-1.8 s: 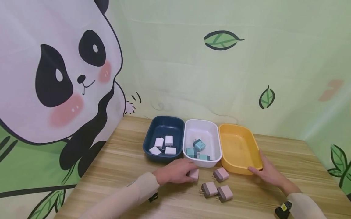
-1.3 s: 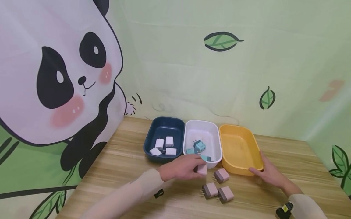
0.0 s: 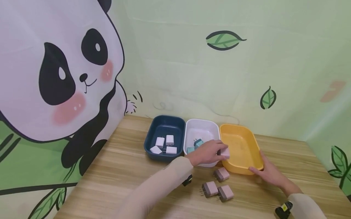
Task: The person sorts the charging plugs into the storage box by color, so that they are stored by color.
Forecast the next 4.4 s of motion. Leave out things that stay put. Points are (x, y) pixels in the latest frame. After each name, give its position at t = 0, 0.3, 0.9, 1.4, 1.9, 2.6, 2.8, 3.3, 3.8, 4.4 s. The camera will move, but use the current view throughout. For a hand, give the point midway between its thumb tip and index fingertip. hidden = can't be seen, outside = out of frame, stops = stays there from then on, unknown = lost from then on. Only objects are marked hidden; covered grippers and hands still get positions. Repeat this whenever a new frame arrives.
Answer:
pink charging plug: (224, 153) (226, 151) (229, 149) (230, 148) stops
left hand: (222, 149) (224, 148) (226, 146) (227, 146) (227, 145) (227, 145) (227, 144) (223, 143) (217, 150) (214, 171)

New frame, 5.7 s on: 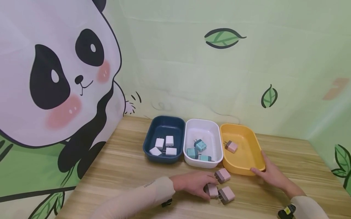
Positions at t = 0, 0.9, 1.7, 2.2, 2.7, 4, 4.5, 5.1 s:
pink charging plug: (212, 190) (212, 185) (224, 167) (230, 156) (232, 151) (237, 150) (235, 150) (235, 158)
left hand: (209, 186) (210, 181) (221, 164) (227, 153) (229, 148) (232, 147) (231, 147) (226, 149)

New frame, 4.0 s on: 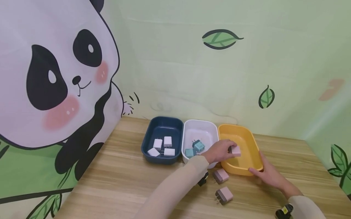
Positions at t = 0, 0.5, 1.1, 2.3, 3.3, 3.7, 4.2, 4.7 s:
pink charging plug: (235, 150) (233, 150) (234, 158) stops
left hand: (230, 147) (229, 147) (224, 149) (219, 172) (219, 173) (216, 175) (212, 175) (218, 172)

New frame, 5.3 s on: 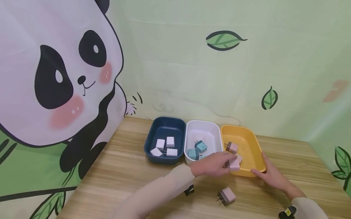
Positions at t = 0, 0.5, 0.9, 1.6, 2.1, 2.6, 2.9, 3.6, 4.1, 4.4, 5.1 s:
pink charging plug: (233, 164) (238, 158) (238, 156) (238, 158) (238, 160) (240, 165) stops
left hand: (227, 160) (232, 153) (233, 152) (235, 154) (235, 156) (225, 152) (222, 157) (221, 179) (223, 187) (224, 189) (224, 191)

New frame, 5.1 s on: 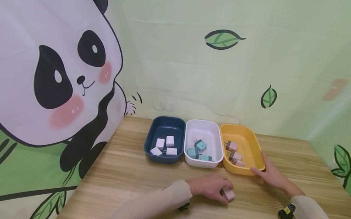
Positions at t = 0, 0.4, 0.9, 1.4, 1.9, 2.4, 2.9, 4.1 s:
pink charging plug: (228, 194) (226, 193) (224, 191) (226, 182) (230, 166) (235, 156) (238, 152) (242, 154)
left hand: (224, 190) (222, 188) (220, 186) (222, 178) (226, 162) (229, 152) (233, 150) (237, 151)

